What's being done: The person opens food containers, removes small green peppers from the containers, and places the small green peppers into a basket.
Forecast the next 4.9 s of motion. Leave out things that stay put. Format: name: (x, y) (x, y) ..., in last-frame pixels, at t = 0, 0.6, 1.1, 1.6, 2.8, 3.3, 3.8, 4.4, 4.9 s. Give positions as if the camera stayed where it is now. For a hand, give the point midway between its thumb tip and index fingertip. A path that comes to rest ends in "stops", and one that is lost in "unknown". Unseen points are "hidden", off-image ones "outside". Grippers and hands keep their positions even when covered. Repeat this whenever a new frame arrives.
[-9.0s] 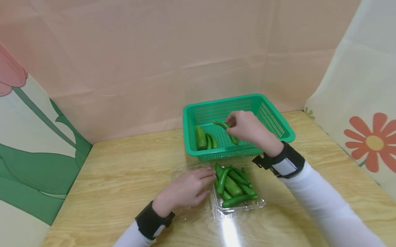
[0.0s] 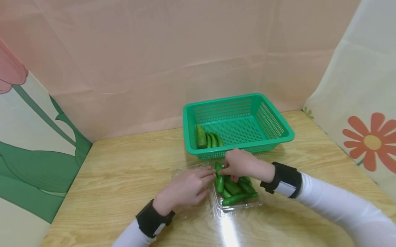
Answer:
small slender green pepper: (220, 182) (219, 182) (219, 181) (219, 181) (219, 178) (219, 177) (220, 178) (221, 177) (222, 174)
right hand: (235, 176) (233, 178) (231, 176) (231, 175) (227, 166) (228, 167) (227, 169) (227, 169) (228, 164)

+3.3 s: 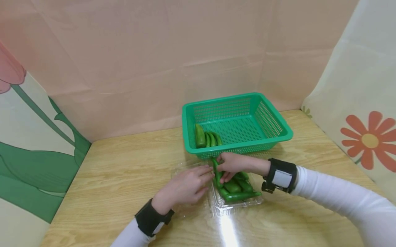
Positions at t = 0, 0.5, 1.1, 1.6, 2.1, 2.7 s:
small slender green pepper: (218, 176) (219, 177) (220, 176) (221, 173) (221, 167) (220, 163)
long green pepper: (240, 196) (240, 196) (240, 196) (240, 194) (239, 191) (230, 184)
right hand: (227, 166) (226, 168) (226, 168) (227, 163) (228, 157) (228, 152)

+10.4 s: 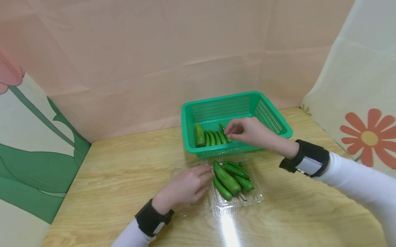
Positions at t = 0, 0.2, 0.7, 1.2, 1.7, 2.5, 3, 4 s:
small dark green pepper: (236, 171) (236, 171) (236, 171) (238, 171) (238, 173) (233, 176) (229, 167) (227, 143)
right hand: (237, 137) (236, 146) (238, 166) (240, 169) (242, 172) (239, 173) (236, 167) (238, 142)

